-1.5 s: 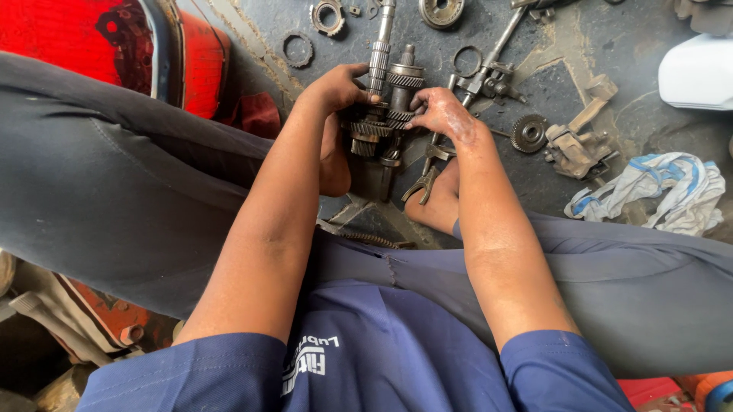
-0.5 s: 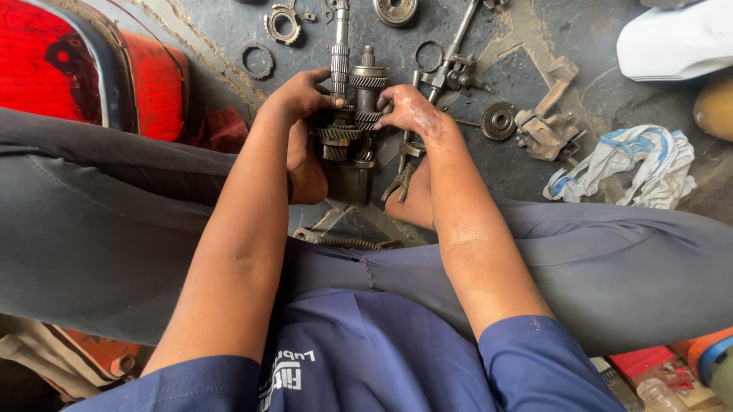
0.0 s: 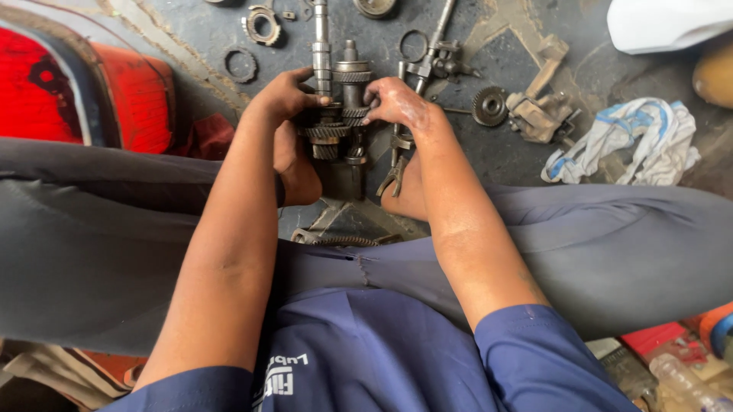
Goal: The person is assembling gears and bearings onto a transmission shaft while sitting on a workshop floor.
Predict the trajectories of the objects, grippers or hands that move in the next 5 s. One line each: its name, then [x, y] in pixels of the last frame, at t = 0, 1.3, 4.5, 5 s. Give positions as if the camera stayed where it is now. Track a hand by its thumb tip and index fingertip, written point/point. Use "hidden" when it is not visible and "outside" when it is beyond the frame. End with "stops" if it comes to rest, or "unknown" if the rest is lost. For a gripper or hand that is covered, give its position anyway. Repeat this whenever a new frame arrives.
left hand: [328, 103]/[316, 70] [331, 104]/[315, 69] [331, 69]/[338, 68] [334, 74]/[339, 66]

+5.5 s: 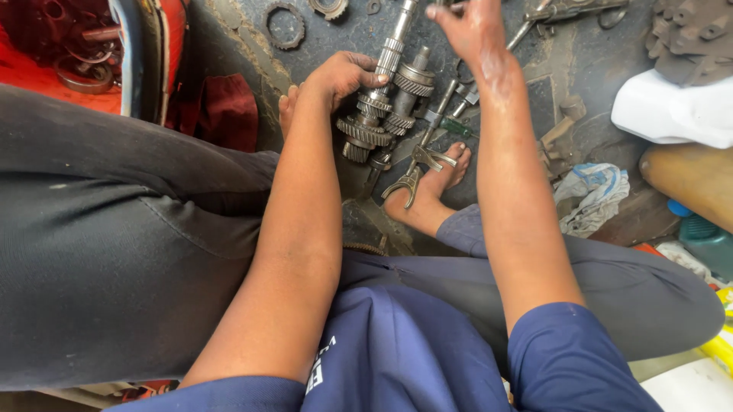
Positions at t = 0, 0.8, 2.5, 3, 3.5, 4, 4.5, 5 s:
large helical gear: hidden hidden outside outside outside [400, 3] [387, 17] [379, 18]
left hand: [387, 83]/[388, 71] [388, 77]/[389, 68] [383, 88]/[382, 76] [380, 87]/[380, 75] [379, 86]/[381, 71] [381, 83]/[381, 69] [378, 80]/[380, 62] [374, 75]/[380, 59]
right hand: [427, 21]/outside [431, 81]/[427, 39] unknown

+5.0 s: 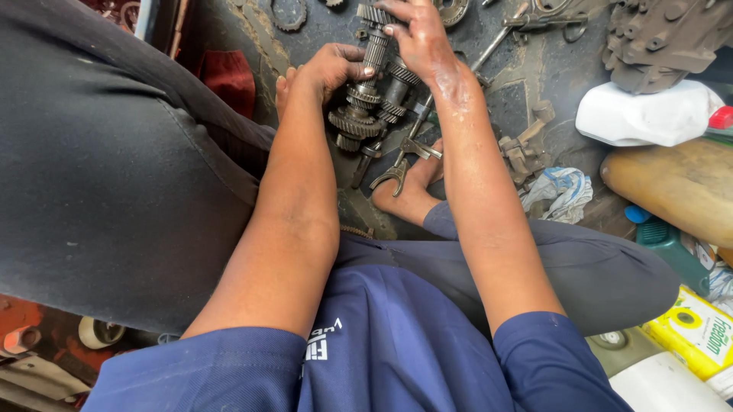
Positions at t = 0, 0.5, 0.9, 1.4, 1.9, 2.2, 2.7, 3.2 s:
long splined transmission shaft with gears: [365, 87] [363, 87] [372, 69] [382, 63] [393, 72] [383, 74] [388, 86] [385, 71]
large helical gear: [379, 17] [385, 20] [405, 17] [425, 40] [415, 43] [393, 62] [391, 76] [387, 66]
left hand: [372, 73]/[377, 59] [374, 70]/[378, 55] [389, 62]/[393, 48] [391, 64]/[391, 45] outside [414, 9]/[373, 14] [407, 29]/[383, 32] [430, 24]/[392, 42]
right hand: [384, 31]/[377, 3] [375, 48]/[383, 5] outside [470, 28]/outside [439, 32]/outside [417, 46]/[403, 53] [415, 63]/[403, 36] [404, 49]/[395, 24]

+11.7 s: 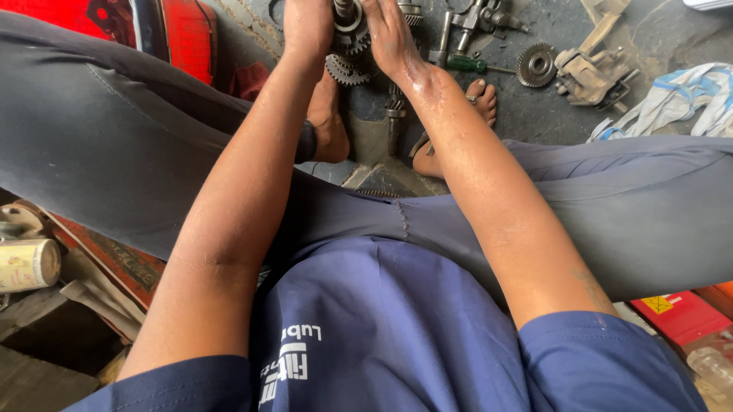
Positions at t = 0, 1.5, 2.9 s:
long splined transmission shaft with gears: [348, 48] [365, 86] [363, 87]
large helical gear: [347, 21] [367, 83] [364, 80]
left hand: [309, 44]/[313, 21] [386, 32]/[356, 47] [356, 16]/[351, 53]

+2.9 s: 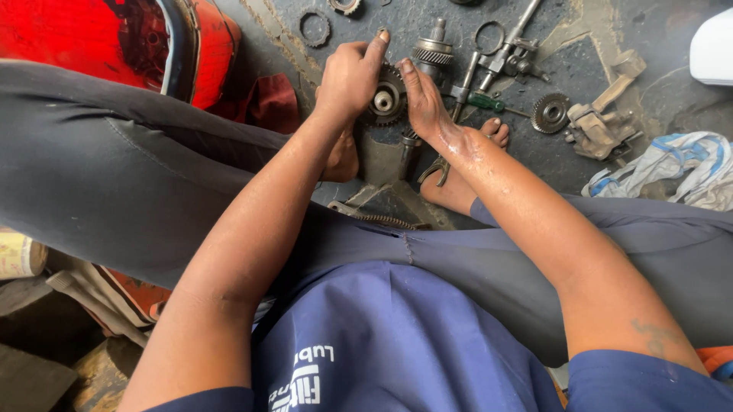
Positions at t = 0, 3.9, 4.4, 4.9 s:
long splined transmission shaft with gears: [383, 105] [374, 76] [380, 81] [387, 89]
short countershaft with helical gears: [431, 64] [431, 64] [433, 89] [434, 87]
large helical gear: [384, 97] [383, 48] [383, 48] [389, 53]
left hand: [387, 33]/[374, 68] [384, 76]/[377, 53] [386, 84]/[381, 71] [401, 56]/[374, 40]

